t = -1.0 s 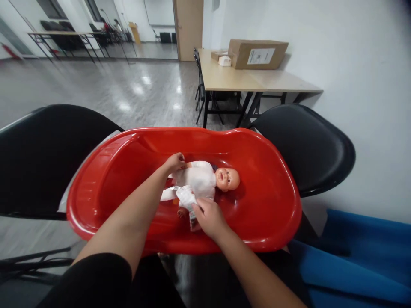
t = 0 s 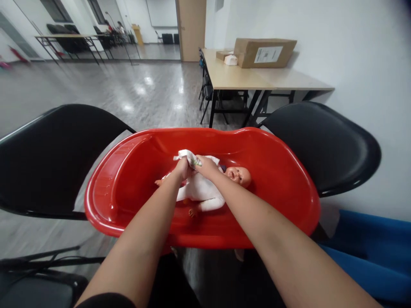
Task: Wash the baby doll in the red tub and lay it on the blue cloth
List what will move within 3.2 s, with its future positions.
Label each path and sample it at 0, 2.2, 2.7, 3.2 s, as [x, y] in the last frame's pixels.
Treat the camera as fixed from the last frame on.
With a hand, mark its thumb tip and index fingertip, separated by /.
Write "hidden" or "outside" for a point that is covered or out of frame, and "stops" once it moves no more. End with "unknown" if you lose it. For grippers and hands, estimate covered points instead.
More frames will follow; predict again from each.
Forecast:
white patterned washcloth: [188, 158] [225, 207] [229, 210] [226, 212]
right hand: [196, 165]/[195, 161] [229, 197]/[225, 191] [232, 198]/[231, 191] [225, 206]/[226, 197]

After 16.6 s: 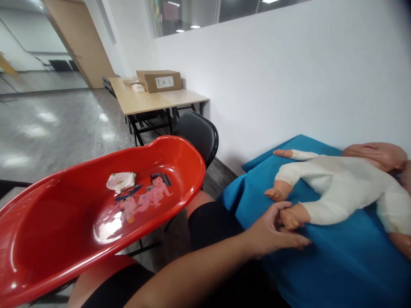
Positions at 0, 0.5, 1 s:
left hand: [312, 250]/[293, 205] [269, 223]/[263, 221] [235, 225]/[237, 223]

